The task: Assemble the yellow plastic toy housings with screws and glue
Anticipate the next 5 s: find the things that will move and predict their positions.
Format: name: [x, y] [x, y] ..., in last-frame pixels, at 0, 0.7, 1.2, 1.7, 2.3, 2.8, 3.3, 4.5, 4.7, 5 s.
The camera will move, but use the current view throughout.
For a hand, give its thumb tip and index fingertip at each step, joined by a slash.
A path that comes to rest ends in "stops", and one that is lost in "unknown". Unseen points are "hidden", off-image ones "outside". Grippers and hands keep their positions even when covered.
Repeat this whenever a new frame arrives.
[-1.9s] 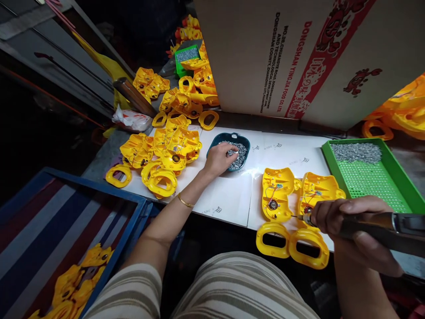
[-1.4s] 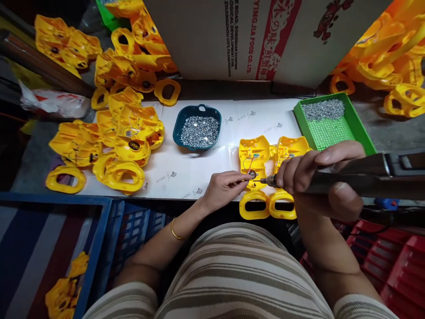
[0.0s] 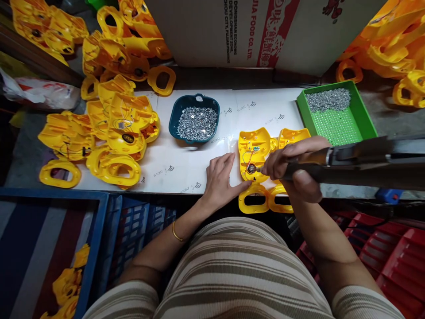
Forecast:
grey electric screwdriver: [355, 161] [336, 161] [316, 164] outside outside stops
blue hot glue gun: [388, 195] [388, 195] [388, 195] [388, 195] [388, 195] [388, 195] hidden [361, 226] [354, 223] [354, 222]
yellow toy housing with speaker: [254, 165] [252, 162] [252, 164] [260, 160] [250, 151] [243, 150] stops
yellow toy housing with speaker: [290, 155] [290, 155] [290, 155] [290, 155] [290, 155] [253, 183] stops
left hand: [249, 181]/[237, 154] [253, 182]/[243, 165] [254, 180]/[245, 166] [267, 209]/[278, 189] [238, 193]/[247, 187] [200, 174]/[217, 176] [287, 206]/[284, 166] stops
right hand: [297, 175]/[293, 158] [260, 177]/[266, 169] [252, 188]/[251, 169] outside outside [399, 190]/[406, 197] [393, 275]/[382, 246] [320, 235]/[310, 232] stops

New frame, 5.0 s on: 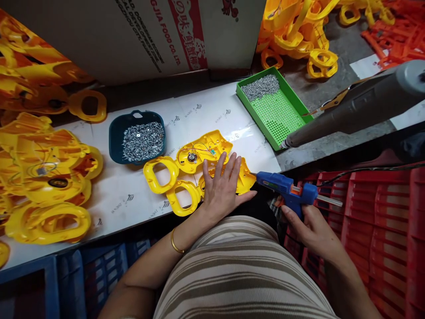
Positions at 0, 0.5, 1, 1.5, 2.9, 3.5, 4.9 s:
blue hot glue gun: [290, 190] [288, 189] [289, 191] [278, 153] [257, 148] hidden [328, 149]
yellow toy housing with speaker: [194, 156] [194, 156] [194, 156] [203, 157] [199, 157] [198, 158] [194, 157]
left hand: [255, 191]/[240, 158] [255, 191]/[241, 159] [255, 191]/[241, 158] [228, 163]/[209, 137] [230, 162]/[210, 136] [229, 161]/[210, 135] [210, 187]/[204, 176]
right hand: [282, 208]/[279, 209] [282, 208]/[288, 220] [284, 210]/[287, 217] [272, 171]/[268, 178] [255, 163]/[266, 173] unknown

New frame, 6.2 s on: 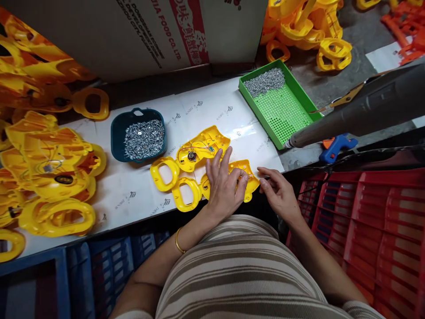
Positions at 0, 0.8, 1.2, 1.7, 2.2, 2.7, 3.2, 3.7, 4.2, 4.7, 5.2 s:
yellow toy housing with speaker: [194, 154] [194, 154] [194, 154] [194, 154] [194, 154] [194, 157] [194, 158] [194, 156] [203, 149] stops
yellow toy housing with speaker: [220, 183] [221, 186] [218, 192] [219, 198] [211, 187] stops
left hand: [245, 176]/[244, 179] [247, 180]/[244, 182] [243, 188]/[242, 188] [241, 191]/[240, 176] [207, 171]/[206, 161] [179, 159]/[179, 155] [181, 152]/[184, 147] [190, 144]/[192, 144] [206, 139]/[209, 138] [217, 135]/[219, 135] [218, 138]/[219, 142]
right hand: [261, 181]/[258, 170] [251, 178]/[245, 173] [246, 187]/[241, 181] [240, 190]/[237, 185] [242, 168]/[242, 159] [187, 151]/[189, 151] [189, 148]/[191, 150] [196, 143]/[196, 146] [214, 130]/[218, 136] [219, 125]/[224, 133] [225, 132]/[225, 144]

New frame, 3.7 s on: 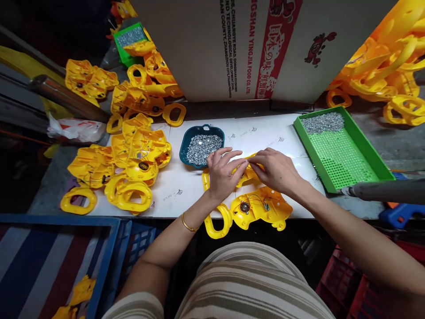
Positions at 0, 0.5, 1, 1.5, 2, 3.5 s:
yellow toy housing with speaker: [244, 174] [256, 170] [255, 169] [253, 170] [252, 171] [263, 203]
yellow toy housing with speaker: [250, 208] [250, 208] [250, 208] [250, 208] [250, 208] [249, 219]
left hand: [246, 163]/[247, 162] [263, 162]/[264, 162] [271, 161]/[272, 161] [270, 163]/[268, 167] [271, 163]/[269, 169] [278, 214]/[276, 187]
right hand: [252, 163]/[248, 164] [273, 156]/[273, 161] [279, 153]/[279, 161] [280, 160]/[273, 169] [277, 162]/[271, 170] [281, 211]/[269, 199]

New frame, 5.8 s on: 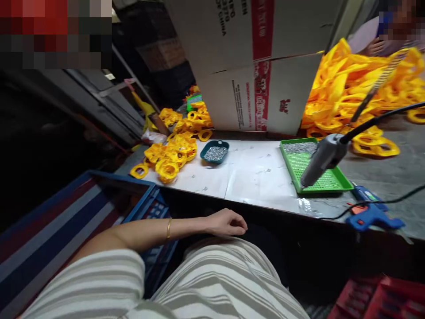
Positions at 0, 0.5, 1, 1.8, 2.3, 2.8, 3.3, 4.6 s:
yellow toy housing with speaker: [175, 156] [175, 156] [178, 161] [199, 149] [272, 180] stops
yellow toy housing with speaker: hidden hidden hidden [177, 162] [206, 156] [240, 169] [234, 170] [234, 170]
left hand: [245, 232]/[248, 233] [193, 169]/[195, 164] [177, 165]/[170, 158] [172, 160]/[171, 167] [221, 182]/[211, 183] [255, 193]/[250, 191] [262, 185]/[262, 184] [263, 183]/[265, 173]

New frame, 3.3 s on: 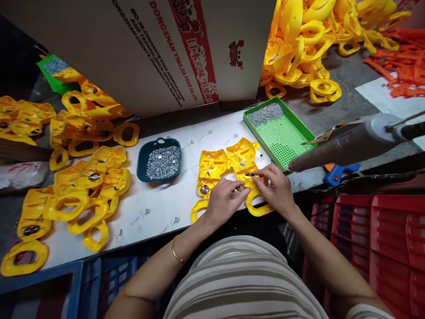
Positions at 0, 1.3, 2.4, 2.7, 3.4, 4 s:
yellow toy housing with speaker: [248, 173] [251, 172] [245, 175] [242, 176] [243, 175] [239, 177]
left hand: [248, 190]/[246, 185] [249, 187]/[244, 170] [239, 187]/[235, 162] [237, 186]/[233, 162] [236, 182]/[236, 160] [235, 182]/[230, 161]
right hand: [255, 178]/[253, 175] [256, 178]/[255, 175] [243, 181]/[242, 177] [240, 181]/[239, 177] [243, 180]/[241, 177] [259, 165]/[253, 159]

